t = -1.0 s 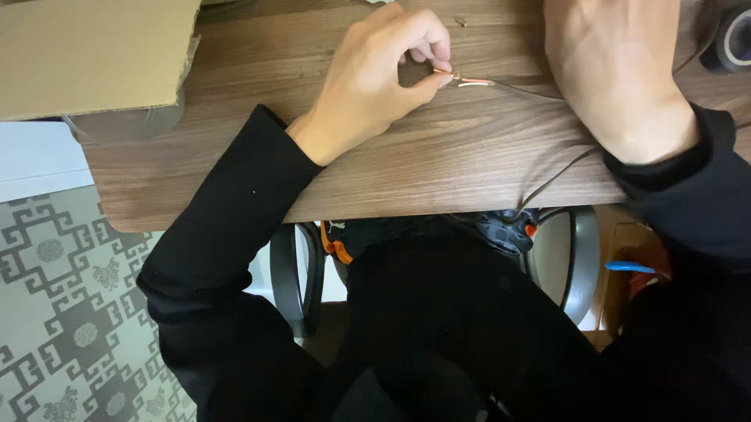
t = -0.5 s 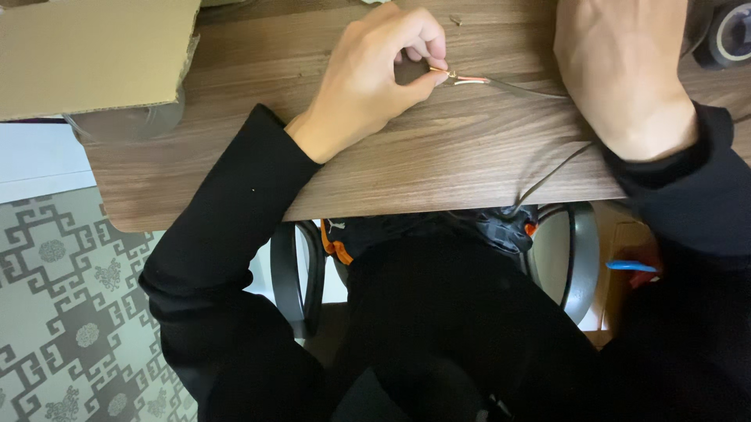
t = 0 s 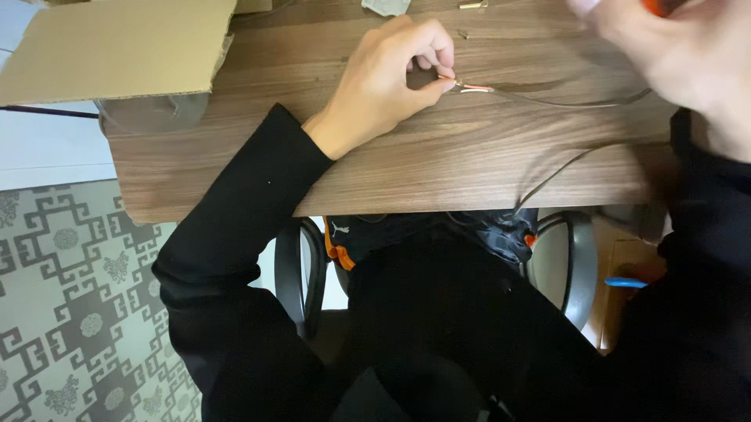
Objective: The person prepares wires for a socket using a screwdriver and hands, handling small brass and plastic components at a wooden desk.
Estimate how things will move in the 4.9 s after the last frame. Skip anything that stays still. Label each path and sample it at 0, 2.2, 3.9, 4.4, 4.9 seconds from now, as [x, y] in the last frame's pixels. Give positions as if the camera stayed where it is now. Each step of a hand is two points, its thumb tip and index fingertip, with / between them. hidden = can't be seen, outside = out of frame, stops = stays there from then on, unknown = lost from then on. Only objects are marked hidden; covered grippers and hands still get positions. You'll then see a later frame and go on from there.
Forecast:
orange screwdriver: [655, 7] [540, 58] [592, 43] [674, 141] [621, 140]
right hand: outside/[633, 23] [545, 41]/[560, 42] [628, 31]/outside [545, 172]/[512, 174] [541, 159]/[507, 163]

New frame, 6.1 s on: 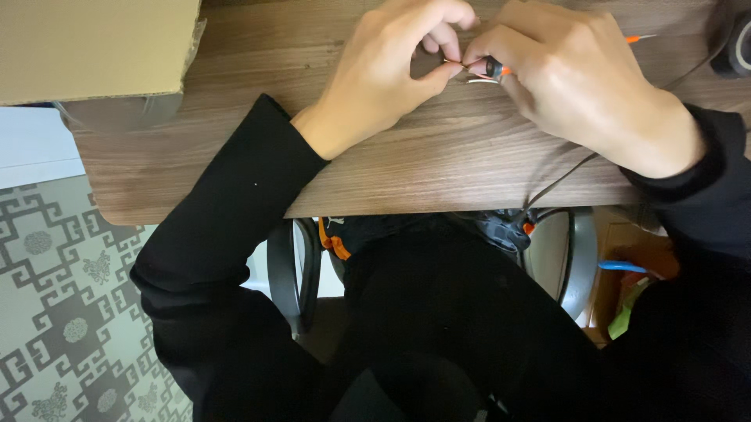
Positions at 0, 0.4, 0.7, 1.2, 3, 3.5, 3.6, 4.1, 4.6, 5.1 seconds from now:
orange screwdriver: [509, 69] [504, 71] [515, 62] [515, 54] [640, 39] [580, 22] [595, 35] [567, 47] [568, 53] [538, 50]
dark two-core cable: [486, 81] [482, 81] [485, 80] [486, 79] [528, 86] [530, 86] [530, 85] [523, 84] [521, 83] [510, 80]
left hand: [456, 65]/[470, 32] [454, 62]/[468, 28] [456, 65]/[468, 30] [455, 61]/[463, 44] [453, 61]/[468, 39] [455, 60]/[472, 52] [462, 60]/[470, 59] [459, 57]/[468, 66] [459, 58]/[471, 65] [452, 61]/[457, 67]
right hand: [511, 53]/[484, 52] [507, 55]/[477, 57] [502, 57]/[471, 56] [485, 55]/[475, 54] [659, 44]/[645, 26] outside/[601, 41] [583, 12]/[627, 6] [526, 41]/[559, 45] [520, 47]/[556, 55] [530, 47]/[560, 27]

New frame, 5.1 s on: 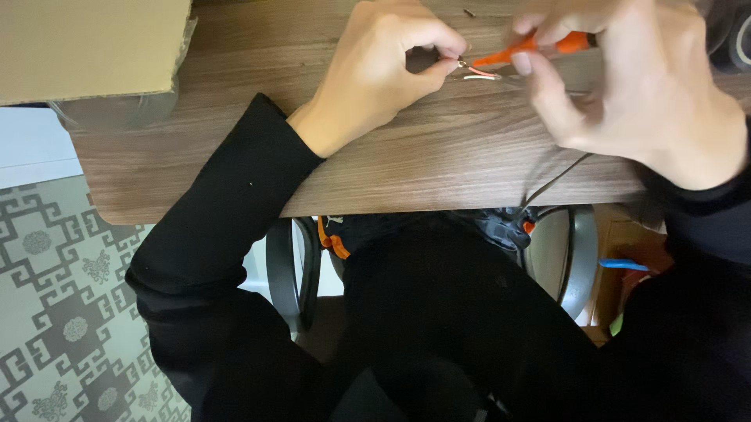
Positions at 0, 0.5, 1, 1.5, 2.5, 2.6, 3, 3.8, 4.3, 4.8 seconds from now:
orange screwdriver: [534, 47] [513, 69] [508, 71] [532, 42] [488, 62] [490, 64] [485, 68] [525, 51] [528, 45] [531, 34]
dark two-core cable: [507, 77] [492, 76] [490, 77] [497, 74] [491, 74] [478, 74] [481, 73] [479, 72] [496, 73] [504, 76]
right hand: [526, 44]/[556, 24] [520, 76]/[528, 75] [505, 87]/[546, 77] [515, 50]/[550, 29] [526, 54]/[523, 67] [491, 67]/[532, 68] [504, 69]/[530, 79] [479, 85]/[545, 32] [524, 54]/[538, 26] [512, 40]/[528, 25]

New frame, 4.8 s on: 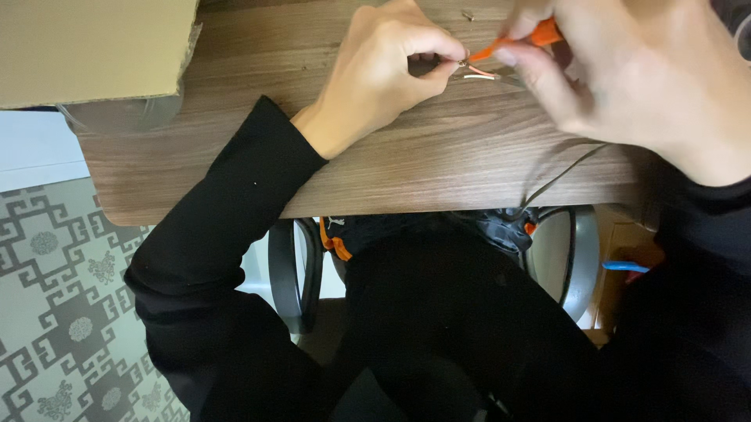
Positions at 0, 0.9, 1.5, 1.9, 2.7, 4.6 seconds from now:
orange screwdriver: [528, 38] [517, 56] [530, 50] [508, 63] [531, 44] [632, 1]
brass plug pin: [461, 63] [456, 62] [458, 64] [456, 73] [459, 68] [453, 48]
dark two-core cable: [502, 79] [483, 74] [482, 77] [488, 82] [503, 82] [522, 79]
left hand: [449, 61]/[458, 69] [445, 68]/[457, 53] [444, 72]/[456, 60] [447, 71]/[461, 60] [455, 65]/[457, 69] [457, 46]/[470, 36]
right hand: [510, 43]/[525, 29] [515, 58]/[518, 57] [511, 68]/[533, 51] [508, 59]/[521, 68] [517, 46]/[531, 27] outside

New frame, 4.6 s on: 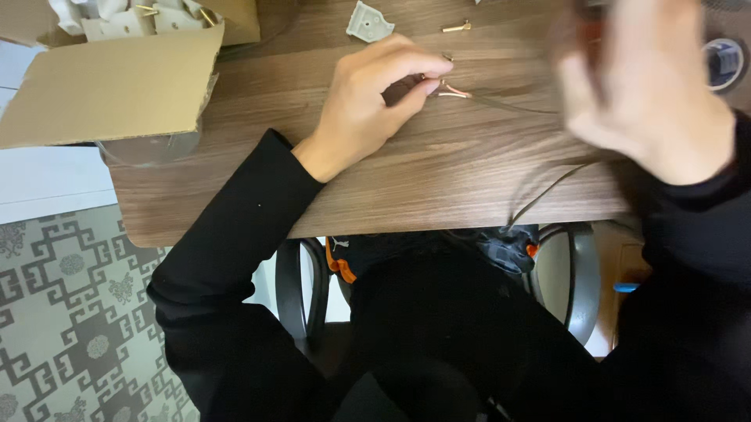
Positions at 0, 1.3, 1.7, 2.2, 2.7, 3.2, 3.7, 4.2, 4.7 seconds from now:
orange screwdriver: [590, 35] [496, 83] [498, 81] [493, 96] [485, 102] [477, 96] [514, 76] [497, 74] [491, 81]
brass plug pin: [437, 80] [457, 71] [457, 70] [451, 74] [454, 67] [447, 65] [441, 68] stops
brass plug pin: [456, 27] [456, 27] [460, 33] [411, 87] [421, 97] [429, 96] stops
dark two-core cable: [499, 104] [475, 104] [476, 102] [473, 105] [462, 101] [482, 108] [476, 105] stops
left hand: [439, 78]/[449, 69] [431, 37]/[436, 35] [452, 34]/[442, 38] [401, 82]/[399, 89] [414, 96]/[414, 97] [422, 99]/[429, 80] [416, 88]/[420, 93] stops
right hand: [577, 20]/[588, 8] [482, 96]/[492, 81] [481, 99]/[488, 83] [474, 112]/[483, 95] [476, 103]/[482, 94] [453, 102]/[456, 82] [510, 88]/[517, 52] [483, 80]/[501, 57] [490, 82]/[490, 68]

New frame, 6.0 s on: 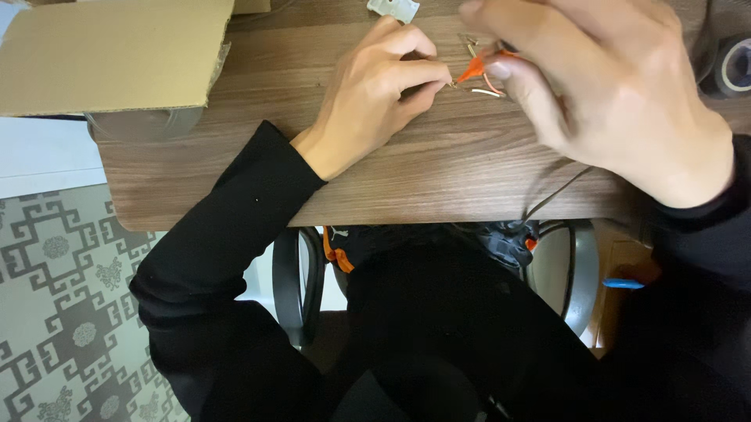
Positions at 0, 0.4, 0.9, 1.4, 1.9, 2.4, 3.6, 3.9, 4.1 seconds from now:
orange screwdriver: [481, 64] [501, 46] [484, 65] [480, 67] [611, 34] [654, 106] [550, 83] [540, 79] [536, 80]
brass plug pin: [472, 50] [472, 50] [472, 50] [472, 50] [472, 50] [472, 63] [483, 62] [487, 55] [478, 53]
dark two-core cable: [502, 95] [502, 95] [502, 95] [502, 95] [502, 95] [510, 99] [539, 94] [536, 89] [503, 83]
left hand: [441, 76]/[441, 88] [440, 74]/[441, 89] [439, 76]/[441, 88] [440, 76]/[439, 90] [439, 81]/[443, 84] [450, 87]/[447, 85] [461, 87]/[463, 83] [451, 74]/[452, 78] [452, 72]/[447, 78]
right hand: [499, 45]/[481, 13] [519, 29]/[492, 19] [468, 81]/[472, 32] [506, 53]/[469, 34] [560, 23]/[621, 55] [494, 100]/[507, 88] [495, 85]/[499, 82] [501, 91]/[510, 82] [497, 99]/[501, 79]

